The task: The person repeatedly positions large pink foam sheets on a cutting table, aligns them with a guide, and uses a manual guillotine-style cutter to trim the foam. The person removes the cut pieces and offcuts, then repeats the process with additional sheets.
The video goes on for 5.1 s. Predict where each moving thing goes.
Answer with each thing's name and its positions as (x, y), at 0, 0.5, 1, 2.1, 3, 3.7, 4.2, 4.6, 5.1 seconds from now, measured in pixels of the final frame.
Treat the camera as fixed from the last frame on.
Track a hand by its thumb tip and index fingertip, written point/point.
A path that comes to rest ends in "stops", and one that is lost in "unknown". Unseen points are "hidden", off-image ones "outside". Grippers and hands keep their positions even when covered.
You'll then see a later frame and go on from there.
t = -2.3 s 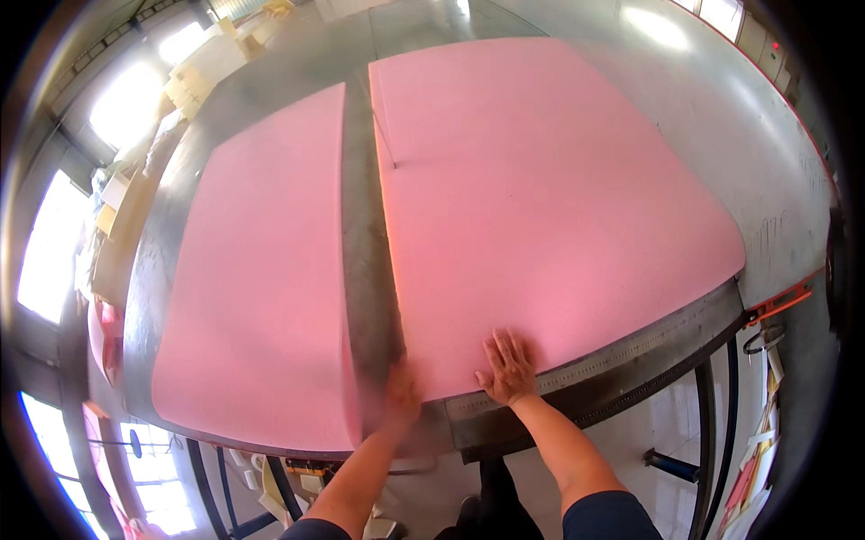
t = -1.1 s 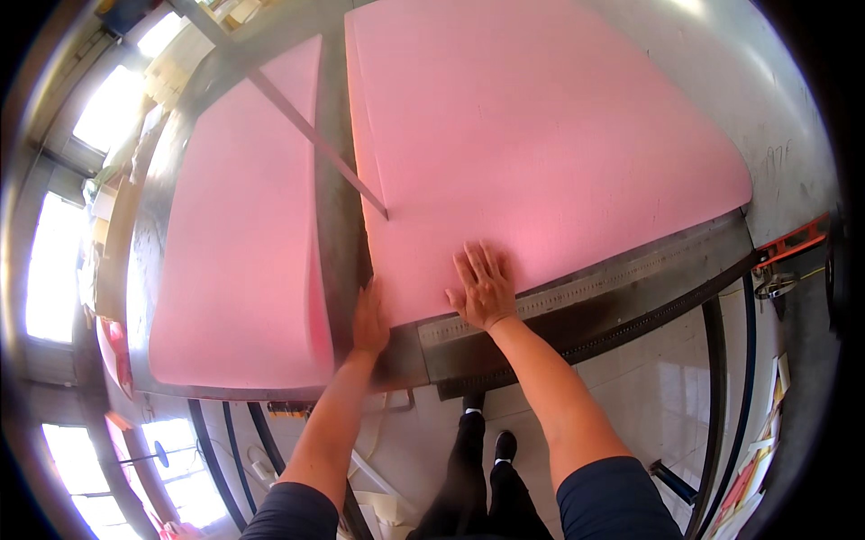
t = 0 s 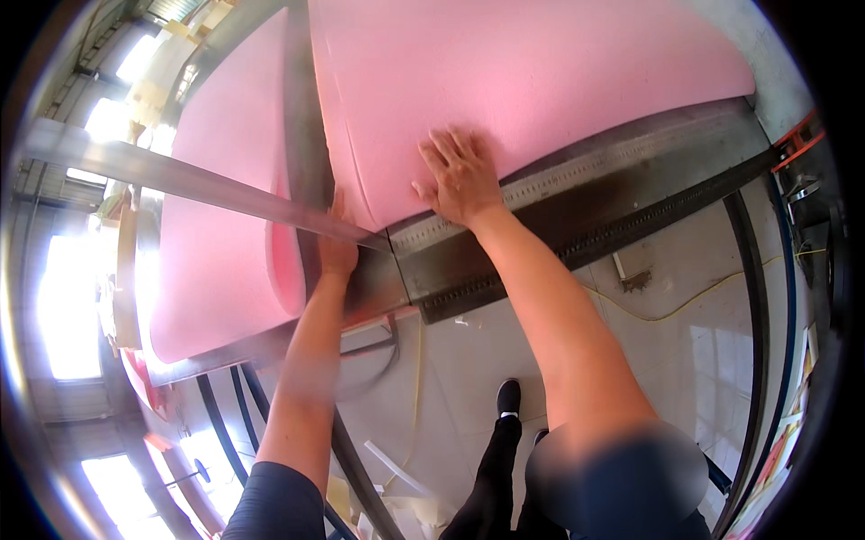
wide pink foam sheet: (500, 61) (483, 8) outside (216, 83) (210, 130) (213, 74) (283, 93) (352, 116) (352, 116)
pink foam offcut strip: (335, 121) (305, 112) (268, 159) (196, 216) (211, 218) (205, 207) (244, 229) (225, 417) outside
sliding metal cutting table: (305, 101) (260, 80) (201, 141) (138, 253) (131, 287) (117, 254) (157, 279) (97, 274) (97, 274)
left hand: (351, 214)/(347, 190) (356, 227)/(339, 200) (376, 273)/(336, 247) (372, 333)/(328, 312) (390, 342)/(348, 314) (395, 331)/(349, 307) (416, 326)/(383, 304) (378, 450)/(362, 437) outside
right hand: (421, 182)/(429, 141) (428, 190)/(430, 144) (431, 241)/(429, 192) (400, 312)/(395, 268) (413, 319)/(411, 274) (417, 307)/(413, 262) (441, 298)/(436, 256) (444, 268)/(437, 234) outside

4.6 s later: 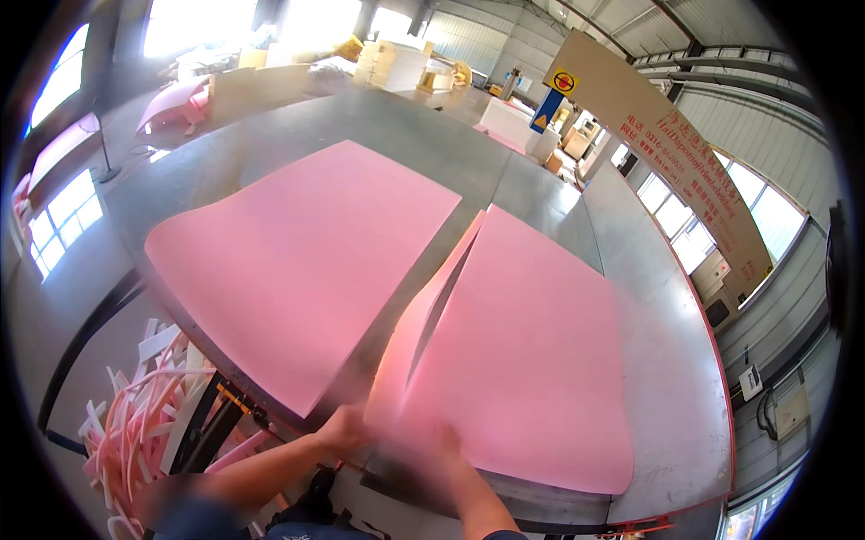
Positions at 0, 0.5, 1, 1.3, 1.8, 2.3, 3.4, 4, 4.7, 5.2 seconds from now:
wide pink foam sheet: (527, 351) (527, 351) (527, 351) (527, 351) (527, 351) (527, 351) (527, 351) (527, 351) (527, 351) (562, 370)
pink foam offcut strip: (416, 317) (420, 410) (420, 532) hidden hidden hidden (188, 495) hidden (37, 372) hidden
sliding metal cutting table: (453, 243) (453, 243) (453, 243) (453, 243) (453, 243) (453, 243) (453, 243) (453, 243) (431, 258) (487, 364)
left hand: (383, 432)/(385, 418) (414, 506)/(400, 499) outside unknown
right hand: (425, 431)/(438, 419) (418, 496)/(408, 487) (418, 451)/(406, 476) unknown

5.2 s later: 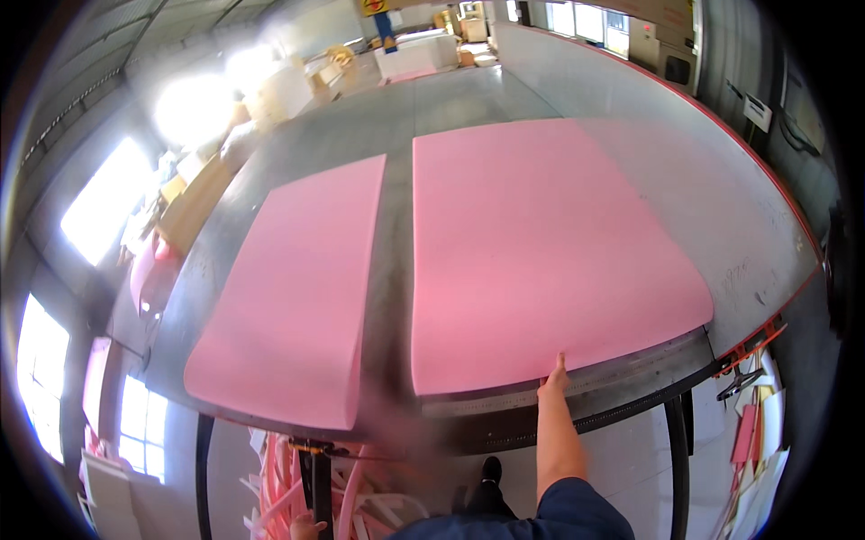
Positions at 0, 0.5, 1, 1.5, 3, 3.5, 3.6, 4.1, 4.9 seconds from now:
wide pink foam sheet: (541, 243) (548, 224) (581, 444) hidden hidden hidden hidden hidden hidden
metal guide fence with orange frame: (689, 162) (689, 162) (689, 162) (689, 162) (689, 162) (689, 162) (689, 162) (689, 162) (763, 287)
left hand: (327, 521)/(310, 515) (379, 385)/(379, 389) (391, 315)/(429, 317) unknown
right hand: (561, 352)/(555, 362) (580, 299)/(587, 300) unknown

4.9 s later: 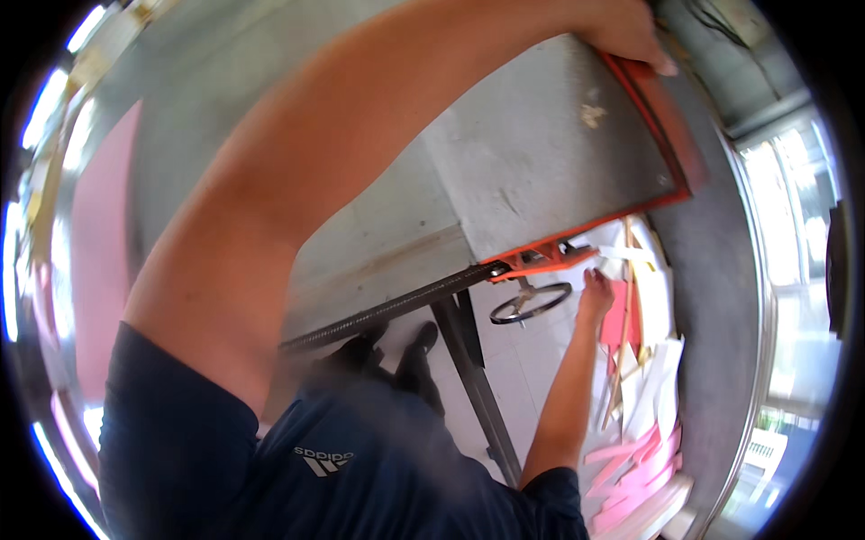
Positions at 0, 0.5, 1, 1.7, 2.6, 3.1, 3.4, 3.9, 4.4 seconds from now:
folded pink foam sheet: (101, 250) (101, 250) (101, 250) (101, 250) (101, 250) (101, 250) (101, 250) (109, 252) (139, 214)
metal guide fence with orange frame: (547, 135) (518, 125) (520, 105) (531, 113) (445, 2) outside stops
metal handwheel: (530, 304) (530, 304) (531, 299) (514, 324) (486, 325) hidden hidden hidden hidden
left hand: (653, 66)/(610, 40) (662, 62)/(623, 40) (632, 38)/(637, 39) (665, 6)/outside (677, 13)/(629, 2) (383, 79)/(370, 29) (170, 324)/(174, 327) (136, 333)/(144, 335) (123, 362)/(133, 348)
right hand: (585, 272)/(593, 270) (541, 222)/(538, 229) (565, 255)/(561, 267) (499, 312)/(506, 299) (491, 295)/(500, 303) (457, 277)/(473, 285) (364, 269)/(380, 279) (165, 281)/(182, 286) (188, 178)/(205, 171)

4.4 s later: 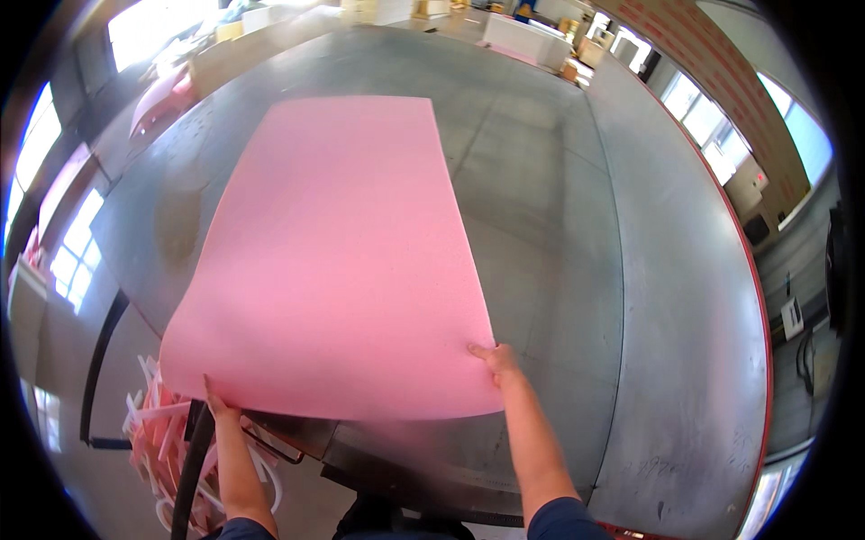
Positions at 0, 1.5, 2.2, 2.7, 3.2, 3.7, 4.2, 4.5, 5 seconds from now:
folded pink foam sheet: (345, 263) (519, 285) (546, 318) (525, 345) (723, 444) stops
metal guide fence with orange frame: (689, 297) (689, 297) (689, 297) (689, 297) (689, 297) (679, 491) (670, 509) (707, 414) (702, 414)
left hand: (212, 371)/(229, 364) (371, 356)/(370, 355) (377, 377)/(379, 375) (420, 434)/(413, 437) (711, 442)/(715, 429) unknown
right hand: (473, 349)/(479, 348) (556, 429)/(559, 428) (571, 454)/(568, 450) outside outside outside outside (619, 531)/(620, 536) (623, 522)/(623, 527)

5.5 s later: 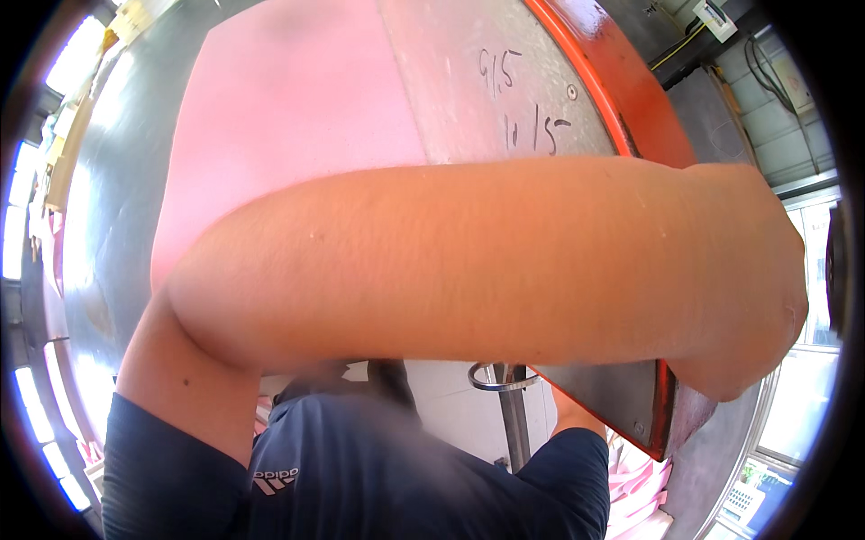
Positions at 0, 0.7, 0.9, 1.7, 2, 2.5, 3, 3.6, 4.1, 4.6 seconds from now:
folded pink foam sheet: (297, 121) (297, 121) (297, 121) (188, 175) (220, 158) (279, 175) stops
metal guide fence with orange frame: (514, 94) (493, 48) (428, 21) (428, 21) (428, 21) (428, 21) (470, 140) (442, 106) (457, 89) (488, 148)
metal handwheel: (504, 375) (517, 368) (517, 368) (517, 368) (517, 368) (517, 368) (515, 365) (515, 362) (512, 365) (522, 368)
left hand: (721, 336)/(709, 309) (762, 302)/(761, 264) (463, 312)/(445, 272) (190, 292)/(181, 277) (191, 290)/(182, 283) (192, 232)/(173, 210) (714, 186)/(688, 151) (728, 166)/(695, 127) (759, 164)/(709, 139) (771, 262)/(735, 228)
right hand: (575, 292)/(582, 298) (600, 298)/(599, 302) (584, 360)/(587, 355) (207, 295)/(210, 269) (255, 312)/(264, 293) (519, 382)/(528, 390) (545, 348)/(527, 357) (555, 336)/(550, 345) (552, 339)/(544, 342) (528, 358)/(531, 357)

